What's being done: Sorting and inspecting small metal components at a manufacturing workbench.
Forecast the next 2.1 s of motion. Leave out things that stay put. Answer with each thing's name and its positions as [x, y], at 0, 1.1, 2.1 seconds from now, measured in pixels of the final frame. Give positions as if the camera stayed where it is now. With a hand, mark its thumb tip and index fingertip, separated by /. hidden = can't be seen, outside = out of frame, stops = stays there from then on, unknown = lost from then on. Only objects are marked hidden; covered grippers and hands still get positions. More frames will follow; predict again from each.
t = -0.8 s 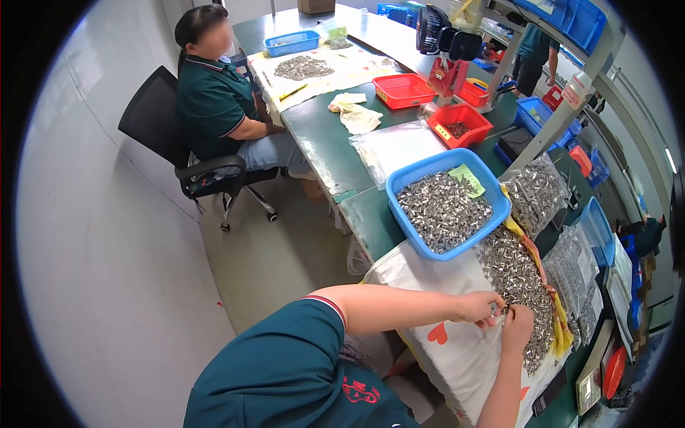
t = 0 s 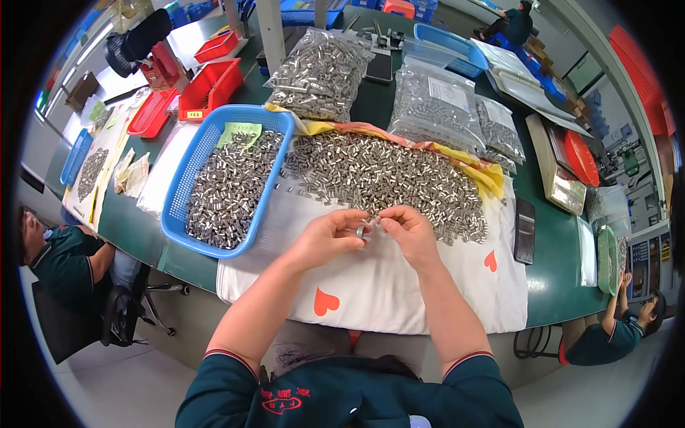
left hand: [359, 242]/[366, 214] [362, 244]/[366, 224] [364, 250]/[371, 230]
right hand: [385, 221]/[381, 212] [374, 238]/[373, 233] [391, 229]/[394, 228]

